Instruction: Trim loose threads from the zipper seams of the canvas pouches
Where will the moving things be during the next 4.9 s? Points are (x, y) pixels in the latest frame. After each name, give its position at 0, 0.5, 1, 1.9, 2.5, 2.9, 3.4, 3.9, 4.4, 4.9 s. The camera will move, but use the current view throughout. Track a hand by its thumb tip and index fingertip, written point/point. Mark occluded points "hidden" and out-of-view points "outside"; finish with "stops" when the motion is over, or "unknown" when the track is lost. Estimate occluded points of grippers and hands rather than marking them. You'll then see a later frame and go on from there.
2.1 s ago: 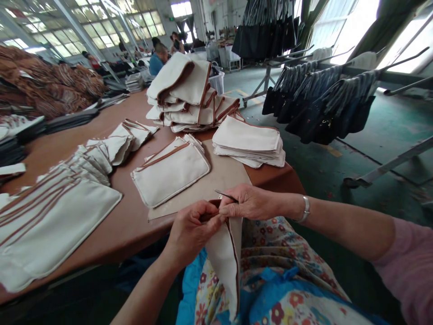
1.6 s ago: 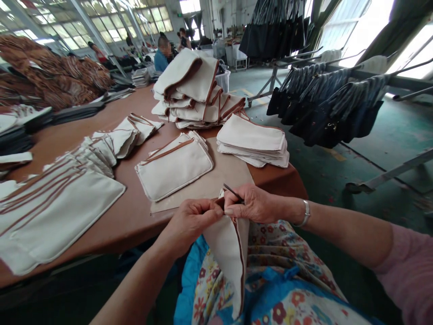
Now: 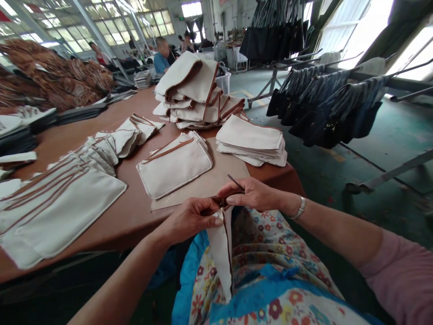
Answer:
red-handled pointed trimming tool: (242, 190) (237, 200) (234, 204) (237, 201) (227, 212) (257, 228) (256, 239) (255, 235) (252, 238) (262, 223)
cream canvas pouch with brown trim: (222, 246) (226, 243) (227, 240) (232, 242) (235, 242) (229, 237) (230, 240) (236, 246) (232, 245) (234, 242)
left hand: (223, 222)/(223, 222) (225, 217)/(222, 222) (222, 212)/(221, 219) (228, 214)/(223, 221) (228, 216)/(224, 222) (222, 218)/(225, 220) (221, 218)/(225, 214) (232, 233)/(237, 230) (224, 225)/(226, 219) (224, 227)/(227, 222)
right hand: (230, 205)/(221, 198) (227, 214)/(227, 214) (227, 207)/(227, 210) (229, 211)/(229, 214) (231, 202)/(231, 203) (237, 216)/(243, 239) (236, 223)/(241, 241) (238, 211)/(241, 226) (236, 229)/(245, 247) (241, 206)/(247, 222)

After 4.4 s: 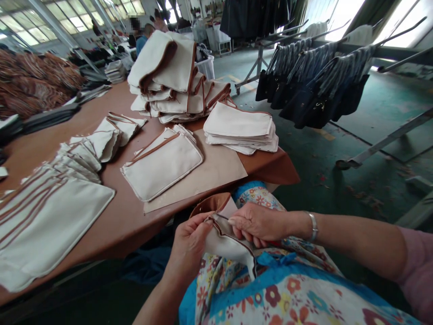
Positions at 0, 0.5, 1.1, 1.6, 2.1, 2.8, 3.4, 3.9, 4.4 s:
red-handled pointed trimming tool: (247, 230) (256, 215) (251, 224) (224, 196) (227, 194) (236, 190) (233, 190) (229, 168) hidden
cream canvas pouch with brown trim: (227, 240) (228, 237) (230, 239) (228, 240) (230, 238) (230, 238) (232, 237) (229, 224) hidden
left hand: (216, 222)/(219, 214) (216, 224)/(220, 217) (218, 228)/(223, 223) (213, 218)/(216, 219) (216, 217)/(211, 223) (216, 215)/(215, 224) (207, 205)/(211, 221) (206, 192)/(208, 205) (159, 151)/(154, 145)
right hand: (230, 223)/(240, 241) (232, 200)/(240, 215) (234, 208)/(239, 222) (213, 221)/(212, 208) (218, 210)/(215, 212) (222, 202)/(219, 203) (220, 209)/(227, 211) (215, 204)/(207, 176) unknown

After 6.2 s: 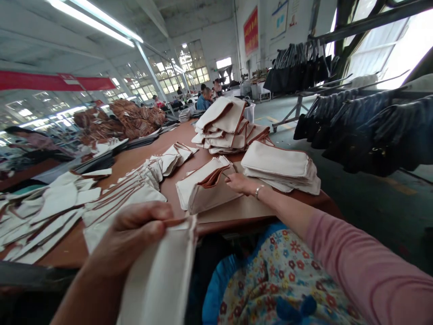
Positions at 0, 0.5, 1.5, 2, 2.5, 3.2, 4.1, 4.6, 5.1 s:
red-handled pointed trimming tool: hidden (274, 212) (270, 216) (276, 217) (263, 234) (278, 222) (277, 234) (283, 264) (279, 226)
cream canvas pouch with brown trim: (161, 275) (255, 262) (265, 266) (267, 266) (269, 271) (268, 268) (268, 273) (273, 281) (271, 272)
left hand: (166, 224)/(171, 219) (244, 228)/(242, 235) (248, 228)/(250, 233) (257, 235)/(253, 238) (261, 235)/(256, 240) (258, 236)/(255, 243) (254, 235)/(258, 242) (262, 242)/(257, 249) (263, 240)/(256, 246)
right hand: (226, 185)/(225, 185) (262, 232)/(259, 224) (261, 224)/(269, 231) (263, 223)/(261, 226) (263, 235)/(263, 235) (265, 227)/(265, 230) (265, 238)/(262, 239) (273, 252)/(265, 248) (266, 238)/(271, 245)

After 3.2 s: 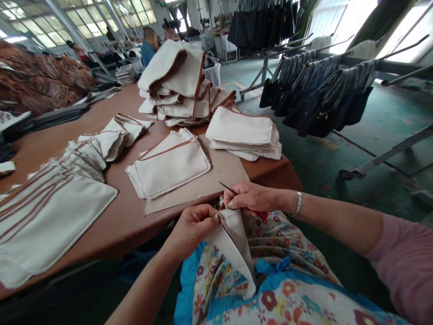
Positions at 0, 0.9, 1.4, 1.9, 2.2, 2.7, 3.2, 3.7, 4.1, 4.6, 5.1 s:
red-handled pointed trimming tool: (242, 198) (241, 210) (247, 238) (242, 203) (247, 207) (239, 200) (250, 193) (261, 242) (256, 240) (252, 244) (258, 246)
cream canvas pouch with brown trim: (233, 244) (234, 247) (239, 254) (237, 248) (237, 246) (238, 246) (235, 239) (227, 241) (227, 244) (231, 242) (237, 246)
left hand: (222, 218)/(220, 224) (218, 216)/(223, 222) (226, 223)/(222, 229) (227, 222)/(220, 228) (225, 222)/(219, 227) (227, 222)/(216, 225) (223, 220)/(219, 227) (219, 223)/(220, 219) (216, 225)/(220, 219) (219, 225)/(221, 232) (230, 233)/(232, 237)
right hand: (228, 207)/(229, 209) (230, 217)/(226, 219) (238, 229)/(229, 227) (229, 220)/(235, 223) (231, 214)/(240, 220) (226, 221)/(233, 219) (234, 182)/(230, 197) (236, 228)/(239, 250) (233, 230)/(238, 248) (237, 235)/(244, 251) (243, 218)/(244, 239)

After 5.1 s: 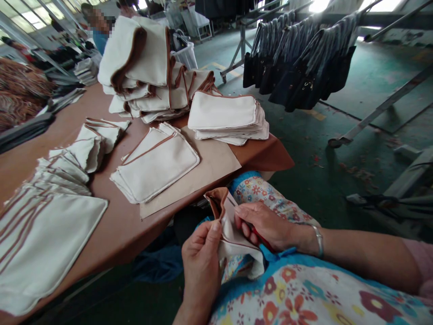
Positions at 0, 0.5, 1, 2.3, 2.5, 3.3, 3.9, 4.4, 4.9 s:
red-handled pointed trimming tool: (253, 229) (253, 228) (239, 208) (222, 144) (231, 156) (215, 185) (219, 181) (223, 180) (238, 211)
cream canvas pouch with brown trim: (232, 235) (236, 237) (238, 241) (232, 209) (224, 212) (206, 235) (216, 234) (224, 233) (228, 235)
left hand: (223, 224)/(227, 226) (224, 225)/(224, 222) (225, 225)/(222, 230) (197, 231)/(197, 222) unknown
right hand: (236, 206)/(239, 226) (242, 224)/(251, 237) (230, 218)/(226, 222) (216, 178)/(219, 171) (230, 170)/(230, 164) (205, 202)/(203, 200) (207, 198)/(214, 199) (216, 200)/(215, 202) (229, 206)/(221, 209)

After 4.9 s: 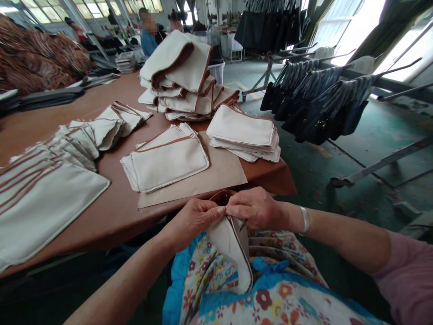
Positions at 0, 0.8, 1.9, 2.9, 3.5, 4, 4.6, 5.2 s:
red-handled pointed trimming tool: (244, 223) (248, 196) (246, 197) hidden (209, 138) (194, 163) (199, 189) (237, 196)
cream canvas pouch with brown trim: (231, 244) (236, 241) (238, 243) (248, 133) stops
cream canvas pouch with brown trim: (170, 162) (170, 162) (170, 162) (168, 159) (169, 177) (161, 202) (172, 292) (219, 249)
cream canvas pouch with brown trim: hidden hidden hidden hidden hidden (188, 184) (174, 180) (174, 180)
right hand: (236, 216)/(227, 217) (234, 213)/(240, 216) (233, 214)/(239, 214) (273, 122)/(282, 115) (201, 142)/(198, 145) (193, 166)/(189, 166) (176, 178)/(173, 188) (222, 214)/(219, 211)

